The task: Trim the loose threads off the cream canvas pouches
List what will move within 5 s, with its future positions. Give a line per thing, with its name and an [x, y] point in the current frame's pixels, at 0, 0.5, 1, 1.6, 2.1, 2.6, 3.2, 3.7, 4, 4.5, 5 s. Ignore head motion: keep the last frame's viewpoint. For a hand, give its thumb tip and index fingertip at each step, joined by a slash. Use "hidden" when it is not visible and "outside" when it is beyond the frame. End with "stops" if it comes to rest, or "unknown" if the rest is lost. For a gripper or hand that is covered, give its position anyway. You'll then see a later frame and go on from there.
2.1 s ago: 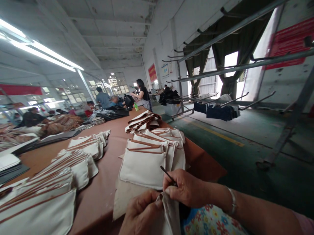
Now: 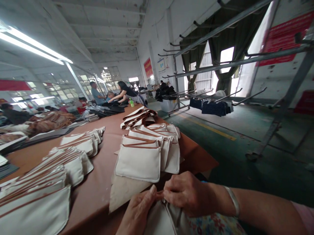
cream canvas pouch with brown trim: [164, 219] [172, 214] [171, 217] [171, 213] [175, 222] [166, 200] [166, 222] [165, 217] [169, 214] [169, 218] [167, 217]
thread snips with red handle: [171, 170] [176, 167] [173, 178] [178, 171] [156, 194] [186, 157] [172, 181] [170, 179] [168, 178] [169, 181] [171, 183]
right hand: [171, 204]/[167, 203] [169, 182]/[167, 190] [169, 204]/[171, 208] [173, 194]/[177, 198] [160, 221]/[147, 190] [180, 176]/[178, 175] [169, 211]/[166, 200] [167, 200]/[166, 202] [166, 194]/[170, 197] [166, 207]/[166, 202] [175, 210]/[169, 209]

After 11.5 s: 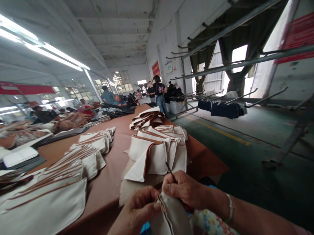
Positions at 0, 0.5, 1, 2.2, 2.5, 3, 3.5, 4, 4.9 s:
cream canvas pouch with brown trim: [169, 215] [171, 216] [173, 220] [175, 217] [177, 221] [177, 226] [181, 228] [188, 222] [184, 222]
thread snips with red handle: [172, 174] [172, 174] [172, 178] [174, 173] [174, 174] [180, 187] [182, 184] [184, 181] [184, 177]
left hand: [162, 203]/[162, 206] [164, 203]/[162, 208] [164, 201]/[162, 207] [165, 195]/[163, 204] [170, 198]/[167, 207] [172, 207]/[166, 212] [179, 204]/[170, 214] [174, 206]/[173, 213] [165, 205]/[171, 201]
right hand: [163, 188]/[168, 197] [164, 184]/[168, 194] [169, 197]/[168, 199] [170, 196]/[167, 195] [172, 202]/[169, 197] [174, 204]/[172, 206] [186, 216]/[181, 215] [177, 200]/[179, 200] [177, 197]/[177, 203]

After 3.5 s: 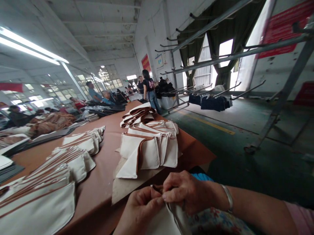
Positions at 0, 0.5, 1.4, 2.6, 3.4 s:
cream canvas pouch with brown trim: [168, 218] [174, 212] [171, 212] [170, 220] [172, 218]
thread snips with red handle: [169, 177] [171, 174] [171, 170] [170, 181] [172, 175]
left hand: [166, 197]/[158, 207] [162, 199]/[161, 206] [153, 199]/[159, 195] [157, 203]/[162, 208] [163, 204]/[161, 209]
right hand: [173, 206]/[168, 207] [163, 193]/[167, 193] [164, 190]/[165, 195] [172, 200]/[167, 203] [168, 199]/[167, 199]

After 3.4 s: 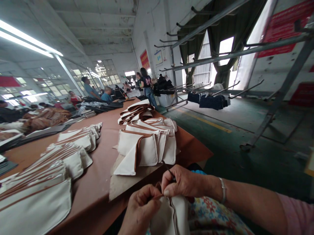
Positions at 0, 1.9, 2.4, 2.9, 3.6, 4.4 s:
cream canvas pouch with brown trim: [170, 215] [156, 208] [163, 211] [167, 217] [166, 219] [167, 217]
thread snips with red handle: [170, 172] hidden hidden [173, 186] [170, 179] [178, 214]
right hand: [166, 196]/[165, 196] [184, 230]/[175, 221] [174, 213]/[167, 210] [171, 217]/[170, 212] [163, 197]/[167, 204] [177, 215]/outside

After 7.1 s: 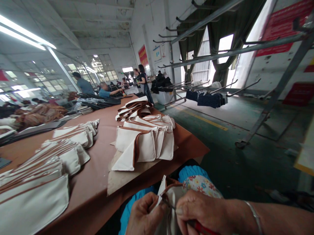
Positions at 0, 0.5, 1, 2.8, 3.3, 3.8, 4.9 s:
cream canvas pouch with brown trim: [168, 210] [170, 204] [167, 215] [158, 207] [161, 209] [163, 201] hidden
thread snips with red handle: [186, 219] [191, 223] [169, 181] hidden hidden [164, 172] hidden
right hand: [177, 212]/outside [174, 209]/[181, 233] [167, 201]/[162, 196] [166, 200]/[161, 198] [168, 197]/[162, 195] [160, 191]/[163, 191] unknown

